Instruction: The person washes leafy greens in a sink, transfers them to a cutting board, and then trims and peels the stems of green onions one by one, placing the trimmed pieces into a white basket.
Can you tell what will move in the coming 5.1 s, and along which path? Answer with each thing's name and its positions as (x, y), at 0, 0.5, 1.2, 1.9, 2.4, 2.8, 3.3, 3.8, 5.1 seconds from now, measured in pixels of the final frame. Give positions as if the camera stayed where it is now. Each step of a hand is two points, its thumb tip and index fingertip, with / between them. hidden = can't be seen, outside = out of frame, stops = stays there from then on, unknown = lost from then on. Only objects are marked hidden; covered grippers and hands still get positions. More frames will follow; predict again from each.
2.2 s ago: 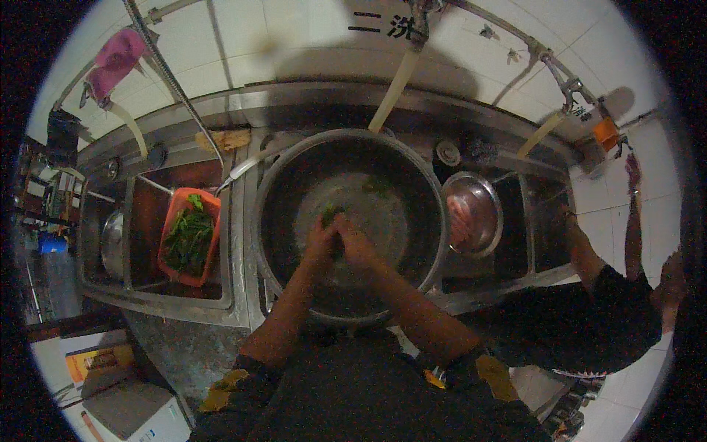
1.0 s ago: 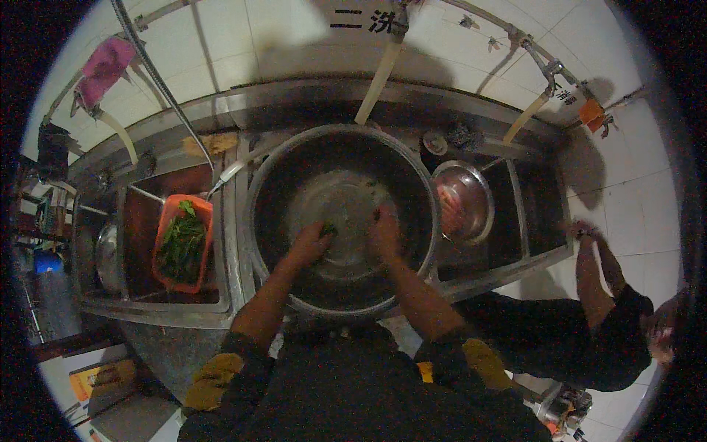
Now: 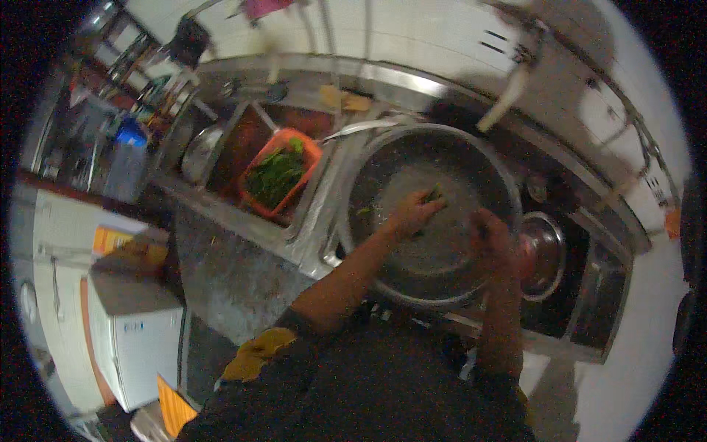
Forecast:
orange plastic basket of leafy greens: (279, 172) (279, 172) (296, 172) (272, 145) (162, 216) (131, 258) (117, 216) (105, 155) (86, 153)
left hand: (437, 216)/(438, 209) (420, 197)/(422, 188) (287, 168)/(280, 159) (241, 157)/(243, 150) (157, 245)/(154, 232) (148, 295)/(150, 285) (130, 243)/(131, 240) (115, 178)/(115, 176) (91, 156)/(91, 160)
right hand: (464, 222)/(467, 211) (450, 206)/(456, 203) (342, 169)/(351, 178) (324, 163)/(333, 160) (228, 181)/(225, 175) (157, 225)/(161, 219) (145, 192)/(156, 192) (132, 135)/(134, 143) (103, 134)/(105, 136)

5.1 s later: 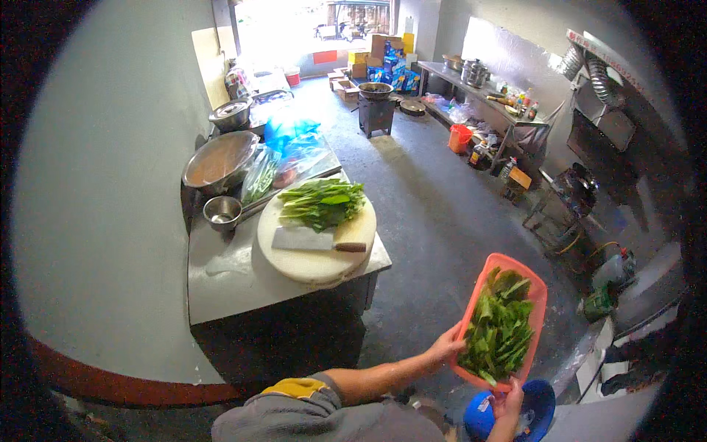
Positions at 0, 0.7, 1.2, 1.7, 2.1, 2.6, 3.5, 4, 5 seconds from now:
orange plastic basket of leafy greens: (500, 323) (436, 136) (326, 101) (286, 113) stops
cleaver with wooden handle: (312, 240) (312, 240) (312, 240) (312, 240) (312, 240) (312, 240) (257, 275) (256, 259) (256, 259)
bunch of long-stemmed greens: (323, 203) (323, 203) (323, 203) (323, 203) (323, 203) (302, 220) (303, 227) (305, 228) (301, 214)
left hand: (467, 344)/(475, 320) (402, 178)/(396, 171) (348, 152)/(342, 154) (345, 158)/(339, 166) (356, 198)/(350, 210) (331, 217)/(313, 223) (282, 309)/(264, 306) (318, 241)/(296, 239) (291, 259)/(295, 263)
right hand: (513, 377)/(507, 376) (463, 162)/(461, 163) (342, 115)/(343, 118) (296, 122)/(297, 128) (316, 144)/(314, 147) (303, 207)/(296, 207) (313, 189)/(311, 191) (275, 230)/(274, 224) (309, 206)/(307, 208)

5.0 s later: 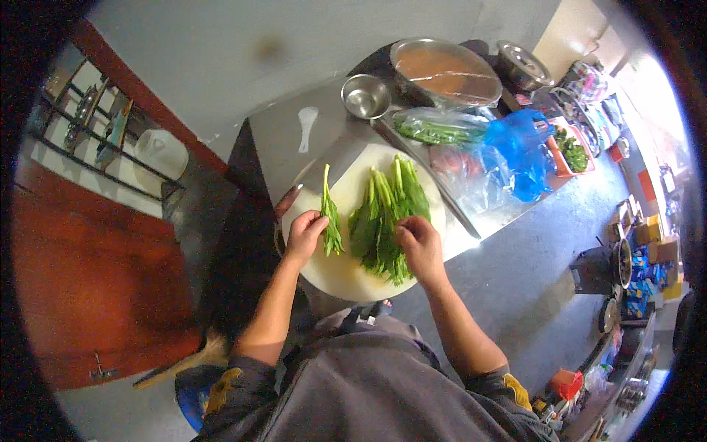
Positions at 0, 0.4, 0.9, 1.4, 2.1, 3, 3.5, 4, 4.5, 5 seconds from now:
bunch of long-stemmed greens: (389, 218) (397, 218) (348, 223) (310, 206) hidden hidden hidden hidden hidden hidden
single leafy green stalk: (329, 215) (341, 241) hidden hidden hidden hidden hidden hidden hidden hidden
left hand: (327, 217)/(327, 222) (331, 264)/(326, 255) (189, 300)/(193, 303) (166, 278)/(167, 282) (156, 206)/(158, 209) (182, 115)/(183, 119) (213, 58)/(213, 61) (230, 36)/(230, 37) (257, 20)/(258, 23) (261, 18)/(261, 20)
right hand: (399, 229)/(399, 225) (336, 234)/(345, 227) (354, 188)/(358, 175) (219, 208)/(222, 206) (179, 132)/(184, 132) (259, 62)/(262, 64) (275, 39)/(279, 41) (289, 19)/(291, 20) (275, 6)/(275, 8) (272, 5)/(272, 7)

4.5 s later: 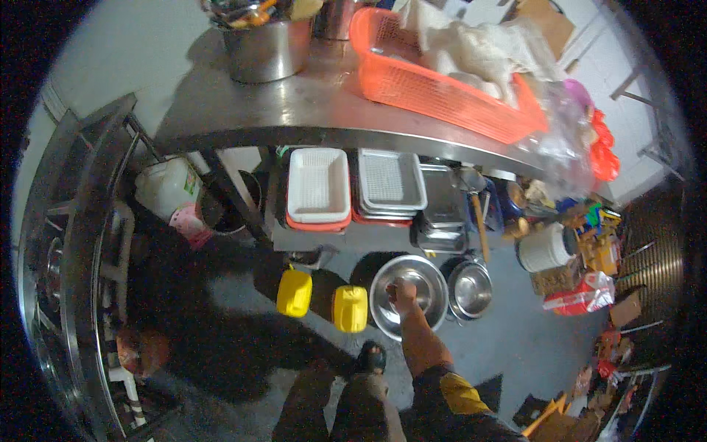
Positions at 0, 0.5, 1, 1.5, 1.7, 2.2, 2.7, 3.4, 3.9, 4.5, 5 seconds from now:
pale grey perforated basket: (391, 179) (398, 201) (401, 193) (408, 217) (370, 271) (335, 351) (410, 196) (382, 165) (382, 165) hidden hidden
white perforated basket: (318, 185) (318, 185) (318, 185) (318, 185) (318, 185) (318, 185) (318, 185) (304, 191) (303, 179) outside hidden
left hand: (319, 391)/(317, 389) (334, 357)/(329, 355) (341, 376)/(332, 373) (314, 419)/(301, 415) (292, 434)/(273, 426) outside/(270, 436) outside outside outside outside unknown
right hand: (399, 276)/(393, 280) (387, 200)/(383, 205) (388, 198)/(385, 198) (432, 255)/(432, 252) (441, 291)/(443, 291) (422, 362)/(418, 361) (395, 254)/(402, 244) (338, 207)/(347, 204) (343, 190)/(352, 190) outside unknown

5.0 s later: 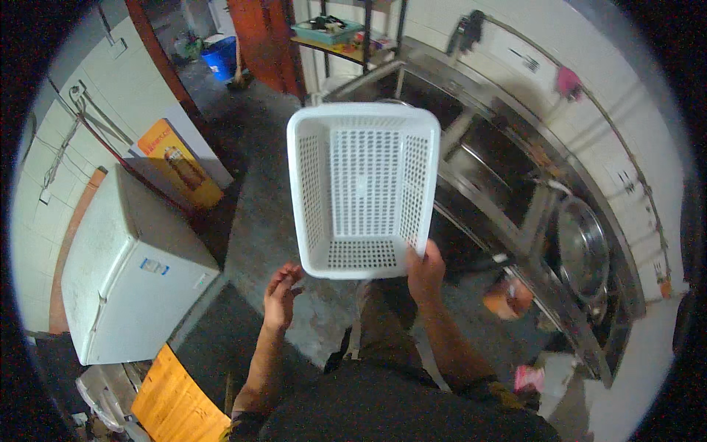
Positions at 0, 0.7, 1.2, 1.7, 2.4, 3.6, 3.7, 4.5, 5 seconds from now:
single leafy green stalk: hidden hidden hidden hidden hidden (162, 57) (162, 55) (165, 50) (175, 44)
white perforated basket: (363, 190) (232, 87) (241, 35) (206, 40) (201, 71) (187, 93) stops
left hand: (289, 279)/(292, 265) (222, 109)/(221, 109) (236, 46)/(233, 47) (212, 40)/(207, 45) (217, 47)/(214, 53) (168, 46)/(167, 50) (165, 48)/(163, 52) (157, 55)/(160, 56) (170, 47)/(171, 49)
right hand: (411, 249)/(412, 243) (265, 87)/(268, 88) (255, 41)/(256, 44) (231, 25)/(231, 29) (192, 37)/(191, 39) (159, 57)/(160, 60) (159, 55)/(160, 57) (159, 53)/(158, 54) (169, 48)/(171, 47)

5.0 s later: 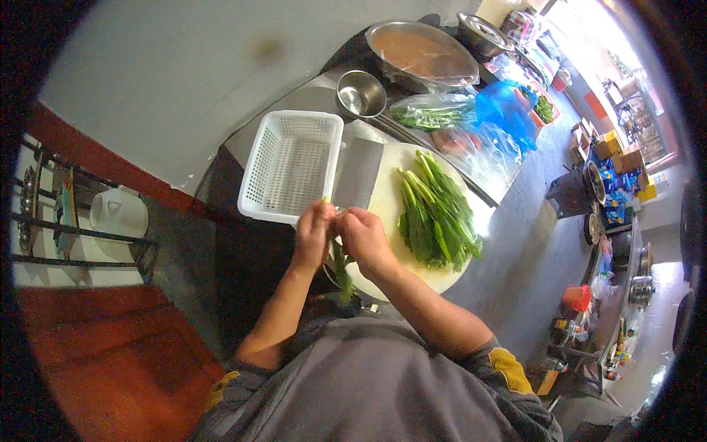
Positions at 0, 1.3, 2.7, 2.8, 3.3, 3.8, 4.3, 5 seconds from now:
single leafy green stalk: (337, 249) (331, 220) (276, 209) (283, 211) (299, 204) (305, 199) (304, 220) (315, 223)
left hand: (322, 203)/(331, 215) (326, 187)/(321, 200) (262, 175)/(261, 186) (272, 174)/(271, 185) (293, 178)/(291, 192) (302, 194)/(296, 193) (277, 192)/(278, 179) (296, 213)/(301, 214)
right hand: (342, 216)/(339, 226) (330, 215)/(334, 213) (277, 208)/(268, 217) (286, 208)/(273, 218) (303, 205)/(297, 222) (302, 204)/(300, 224) (303, 216)/(299, 228) (305, 207)/(305, 230)

